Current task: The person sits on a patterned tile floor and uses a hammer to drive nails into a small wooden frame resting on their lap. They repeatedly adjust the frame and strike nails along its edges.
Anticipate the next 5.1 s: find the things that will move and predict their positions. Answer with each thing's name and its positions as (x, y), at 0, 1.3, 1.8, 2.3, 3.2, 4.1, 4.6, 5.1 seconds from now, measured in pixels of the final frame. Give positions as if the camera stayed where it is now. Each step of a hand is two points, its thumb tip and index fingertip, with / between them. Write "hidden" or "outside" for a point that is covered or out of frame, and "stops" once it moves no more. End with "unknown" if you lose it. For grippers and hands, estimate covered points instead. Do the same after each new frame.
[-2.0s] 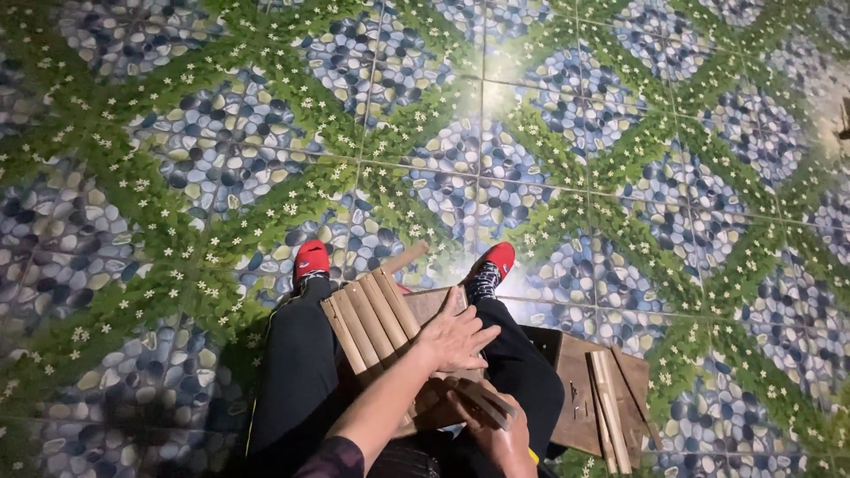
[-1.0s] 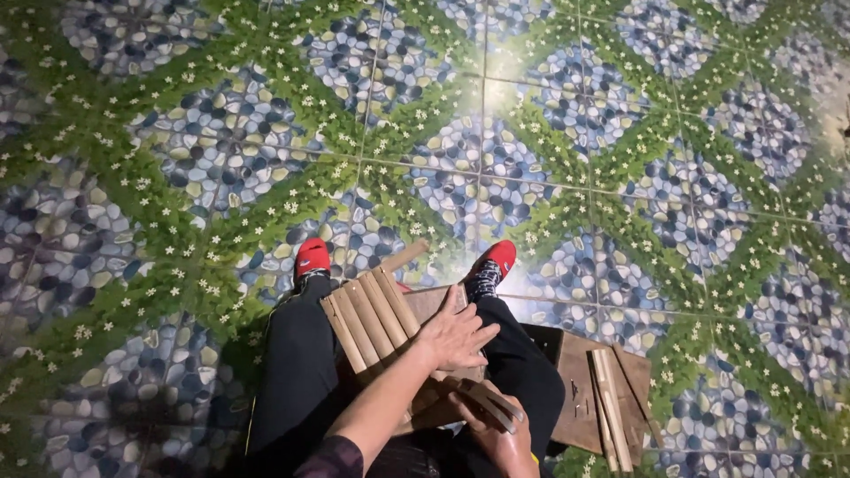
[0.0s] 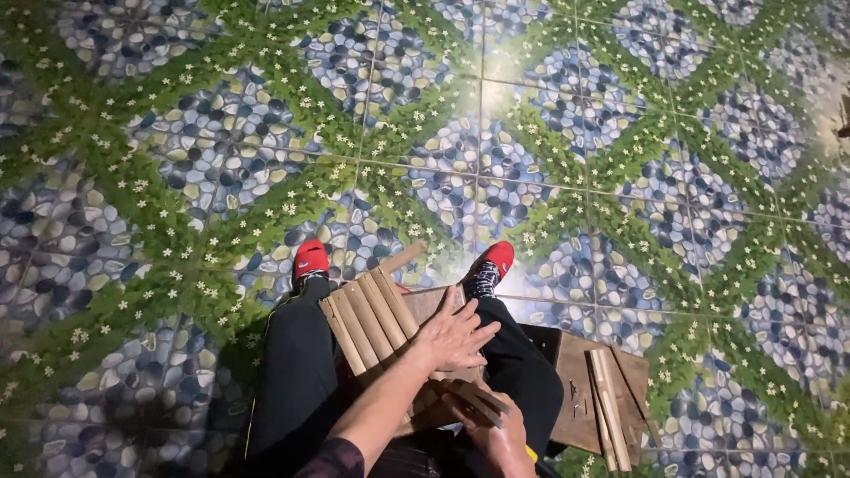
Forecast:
claw hammer with yellow and black handle: (477, 404) (490, 414) (494, 435) (488, 408) (481, 410) (478, 411) stops
right hand: (448, 399)/(454, 391) (465, 408)/(465, 367) (473, 439)/(477, 385) (472, 397)/(467, 385) (456, 394)/(458, 383) (450, 397)/(452, 385) (453, 392)/(450, 385) (448, 389)/(448, 389)

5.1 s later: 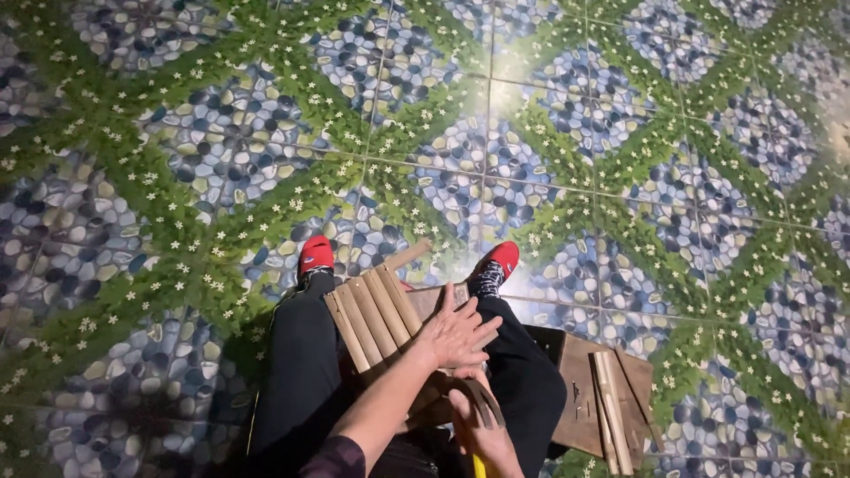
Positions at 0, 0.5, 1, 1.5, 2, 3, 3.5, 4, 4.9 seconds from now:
claw hammer with yellow and black handle: (479, 405) (499, 410) (485, 399) (495, 406) (489, 403) stops
left hand: (490, 356)/(502, 320) (485, 337)/(487, 311) (471, 346)/(476, 310) stops
right hand: (453, 387)/(452, 387) (468, 404)/(471, 381) (453, 389)/(463, 399) (455, 391)/(464, 400) (456, 394)/(462, 387) (454, 391)/(463, 385) (455, 391)/(465, 386) (449, 388)/(460, 392) (453, 391)/(460, 396)

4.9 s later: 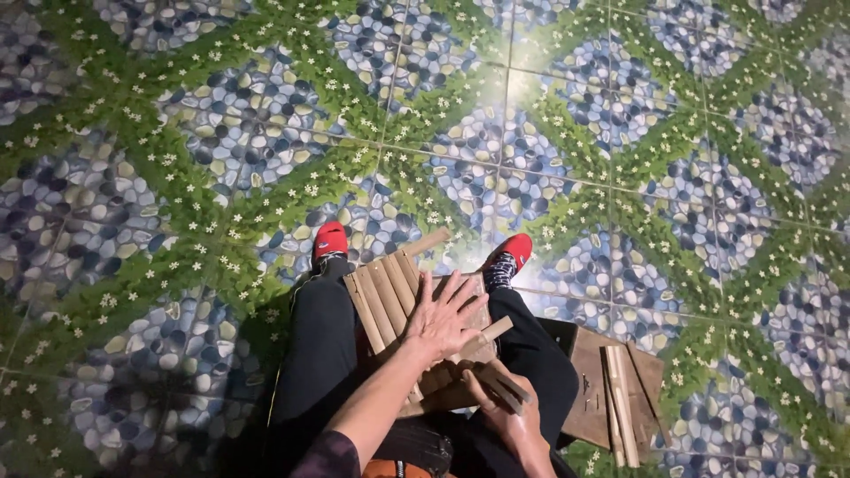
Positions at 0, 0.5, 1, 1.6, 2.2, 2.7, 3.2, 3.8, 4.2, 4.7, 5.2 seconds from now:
right hand: (467, 374)/(473, 380) (471, 375)/(476, 383) (471, 379)/(480, 386) (470, 380)/(479, 387) (469, 379)/(478, 383) (469, 374)/(481, 368) (463, 373)/(470, 374) (464, 374)/(474, 367) (466, 371)/(473, 366) (463, 370)/(470, 359) (463, 370)/(468, 371)

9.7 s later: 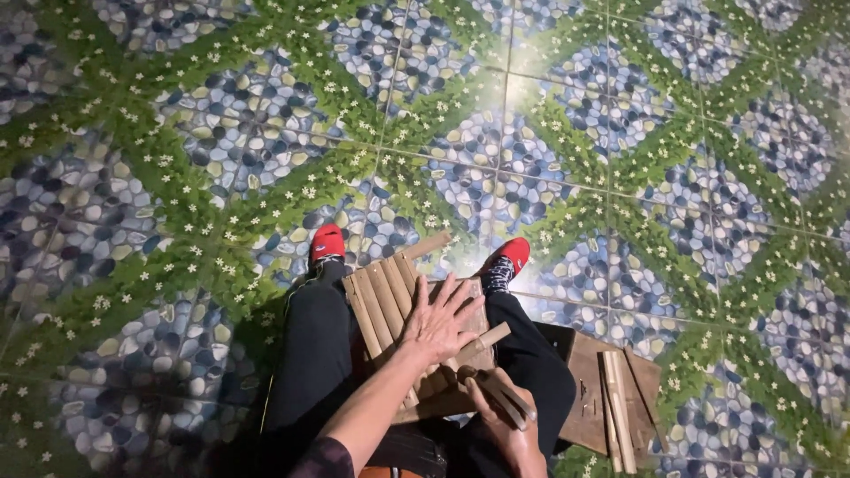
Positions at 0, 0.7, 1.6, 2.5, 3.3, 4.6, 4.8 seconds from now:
claw hammer with yellow and black handle: (502, 398) (498, 399) (498, 398) (497, 398) (494, 398) (537, 363) (483, 356)
small wooden slatted frame: (406, 323) (406, 324) (406, 322) (407, 322) (406, 321) (423, 329) (423, 329)
left hand: (480, 335)/(485, 296) (480, 334)/(485, 296) (480, 333)/(484, 295) (480, 334)/(484, 296) (480, 333)/(484, 295) (521, 418)/(514, 313) (485, 407)/(481, 363)
right hand: (467, 383)/(476, 390) (465, 384)/(473, 393) (464, 384)/(471, 381) (463, 385)/(470, 384) (464, 386)/(475, 376) (514, 386)/(560, 306) (459, 388)/(506, 298)

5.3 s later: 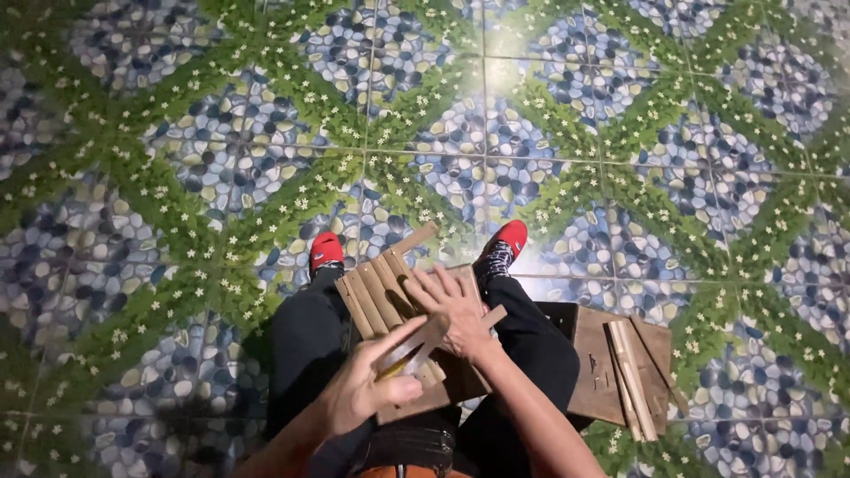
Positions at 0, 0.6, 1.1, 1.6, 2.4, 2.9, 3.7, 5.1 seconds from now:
claw hammer with yellow and black handle: (409, 353) (421, 360) (430, 366) (435, 365) (435, 369) (436, 370) (437, 371) (436, 377)
left hand: (417, 382)/(430, 315) (450, 369)/(455, 355) (457, 375)/(456, 356) (460, 375)/(461, 356) (462, 379)/(459, 359) stops

